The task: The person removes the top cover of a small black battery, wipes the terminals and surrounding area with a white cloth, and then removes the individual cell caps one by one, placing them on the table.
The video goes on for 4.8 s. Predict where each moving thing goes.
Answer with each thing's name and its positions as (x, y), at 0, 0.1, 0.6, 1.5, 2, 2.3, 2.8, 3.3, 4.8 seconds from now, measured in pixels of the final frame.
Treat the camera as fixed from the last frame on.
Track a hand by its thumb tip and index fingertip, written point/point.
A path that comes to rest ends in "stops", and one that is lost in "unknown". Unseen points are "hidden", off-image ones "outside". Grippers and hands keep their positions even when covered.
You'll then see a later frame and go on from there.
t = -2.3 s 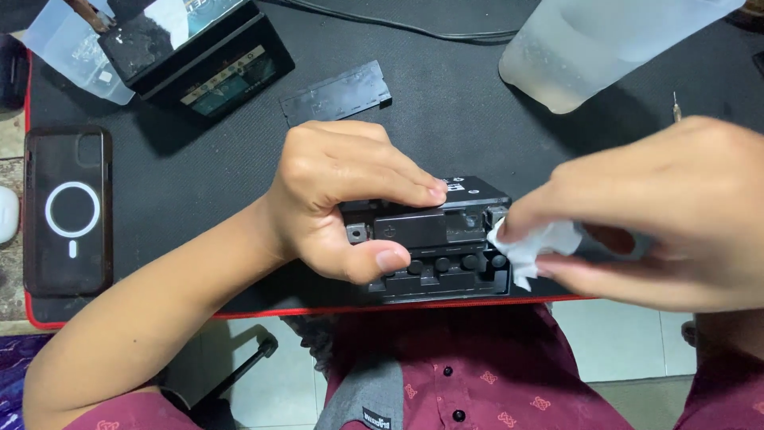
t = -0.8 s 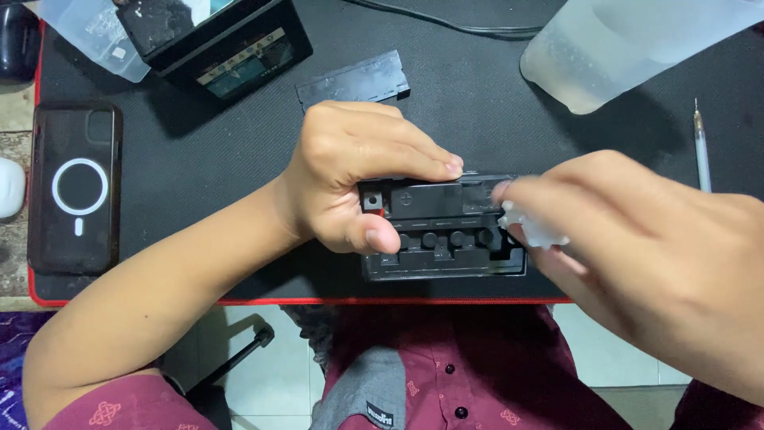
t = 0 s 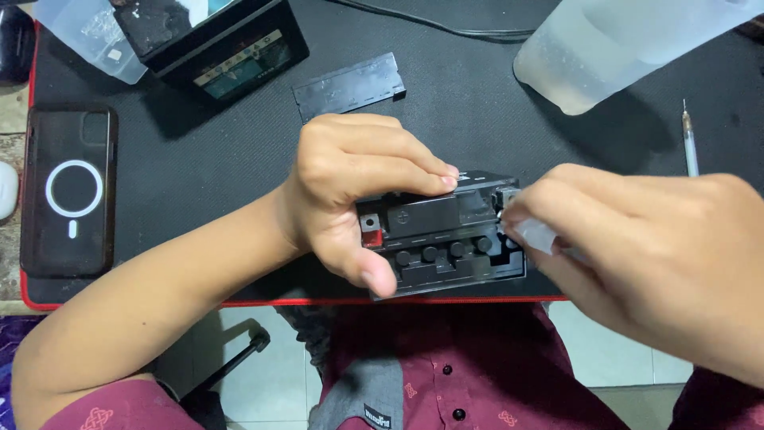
small black battery with red terminal: (442, 236) (436, 234) (435, 216) (437, 212) (437, 210) (437, 212) (441, 211) (437, 214) (431, 219)
crumpled white cloth: (532, 234) (528, 215) (516, 169) (505, 172) (502, 188) (498, 188) (496, 188) (496, 184) (496, 181)
left hand: (385, 296)/(442, 189) (375, 287)/(438, 184) (367, 234)/(426, 168) (370, 208)/(431, 166) (367, 214)/(432, 164) (370, 217)/(433, 163) (375, 231)/(429, 164) (375, 234)/(431, 164) (392, 214)/(428, 170)
right hand: (538, 217)/(523, 214) (534, 214)/(522, 204) (502, 192)/(508, 170) (510, 177)/(518, 181) (529, 176)/(513, 175) (513, 172)/(513, 166) (522, 184)/(523, 182) (504, 196)/(518, 186) (510, 180)/(503, 175)

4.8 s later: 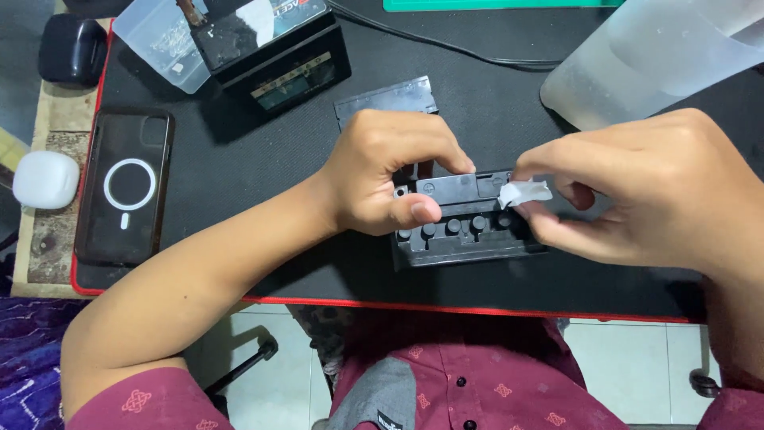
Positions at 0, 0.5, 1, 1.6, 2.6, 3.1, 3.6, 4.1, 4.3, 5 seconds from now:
small black battery with red terminal: (467, 220) (466, 221) (468, 220) (468, 219) (463, 220) (440, 230) (426, 236) (422, 240) stops
crumpled white cloth: (524, 192) (526, 189) (523, 190) (571, 168) (532, 132) (401, 218) (379, 216) (389, 213) (396, 208) (410, 205)
left hand: (436, 209)/(463, 178) (436, 209)/(462, 180) (438, 206)/(462, 178) (439, 202)/(462, 179) (387, 86)/(456, 178) (377, 82)/(429, 191) (374, 95)/(431, 194) (377, 99)/(421, 198) (378, 100)/(400, 192) (381, 101)/(388, 178)
right hand: (537, 192)/(532, 186) (537, 193)/(572, 192) (535, 186)/(584, 202) (570, 164)/(618, 187) (524, 157)/(522, 113) (417, 211)/(396, 201) (391, 216)/(394, 212) (402, 212)/(408, 196) (395, 210)/(414, 197) (405, 208)/(432, 203)

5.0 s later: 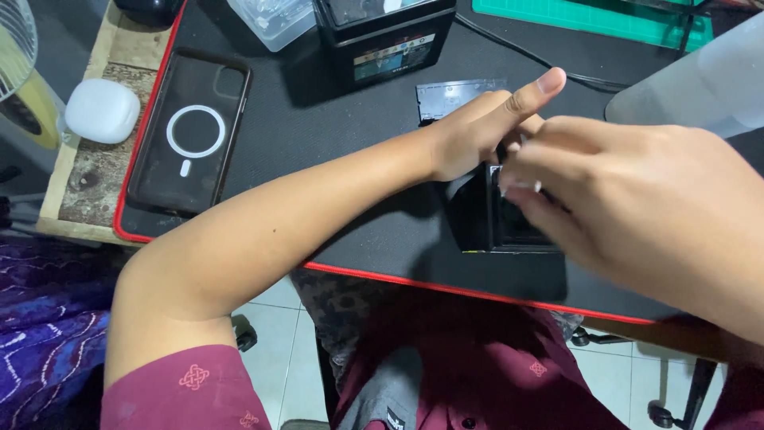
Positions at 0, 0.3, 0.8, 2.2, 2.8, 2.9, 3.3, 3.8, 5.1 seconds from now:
small black battery with red terminal: (528, 222) (529, 219) (540, 208) (518, 226) (558, 209) stops
crumpled white cloth: (521, 186) (513, 181) (523, 190) hidden (583, 133) (609, 105) (572, 91) (571, 73) (577, 76)
left hand: (551, 75)/(504, 158) (548, 73)/(517, 175) (548, 68)/(518, 173) (563, 77)/(556, 170) (551, 67)/(575, 123) (568, 77)/(594, 90) (574, 103)/(574, 105) (566, 62)/(566, 69) (573, 72)/(562, 83)
right hand: (518, 188)/(542, 188) (523, 182)/(537, 181) (532, 191)/(547, 195) (529, 189)/(565, 204) (600, 138)/(583, 120) (618, 107)/(606, 94) (593, 101)/(592, 79) (574, 88)/(602, 82) outside

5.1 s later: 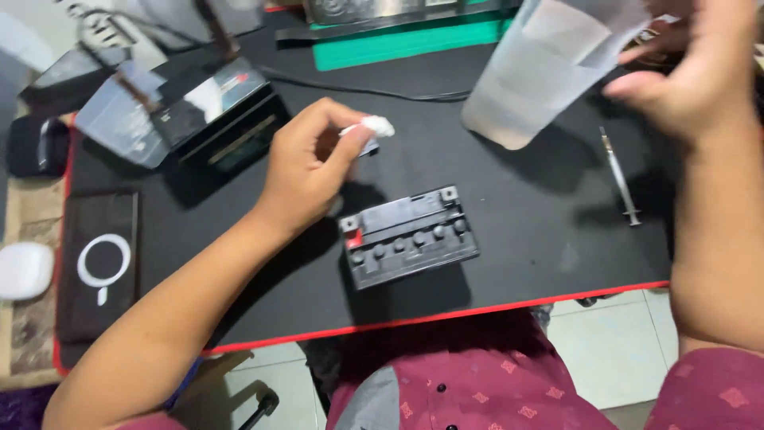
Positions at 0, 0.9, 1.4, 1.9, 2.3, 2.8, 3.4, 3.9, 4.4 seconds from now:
crumpled white cloth: (372, 127) (371, 124) (364, 154) (380, 132) (393, 151) (378, 121) (385, 161) stops
translucent plastic jug: (549, 62) hidden hidden (574, 64) (566, 71) (549, 82) (546, 87) stops
left hand: (364, 127)/(365, 135) (365, 134)/(358, 127) (347, 123)/(348, 171) (372, 139)/(365, 140) (386, 157)/(381, 155) (361, 127)/(362, 128) (356, 160)/(379, 137) (361, 156)/(392, 141) (359, 151)/(359, 139)

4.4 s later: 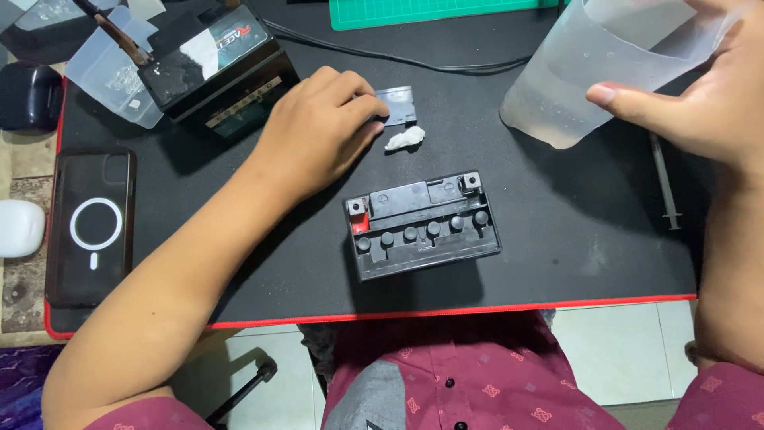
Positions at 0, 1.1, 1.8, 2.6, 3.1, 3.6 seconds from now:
crumpled white cloth: (405, 139) (405, 139) (405, 139) (246, 164) (149, 179) (159, 146)
translucent plastic jug: (603, 66) (601, 65) (602, 66) (607, 65) (597, 61) (608, 50)
left hand: (377, 123)/(377, 110) (395, 100)/(395, 99) (401, 114)/(409, 107) (355, 74)/(379, 89) (153, 183)/(160, 167) (162, 145)/(155, 130)
right hand: (596, 86)/(626, 1) (597, 85)/outside (591, 94)/outside (586, 98)/outside (600, 83)/outside (597, 93)/outside

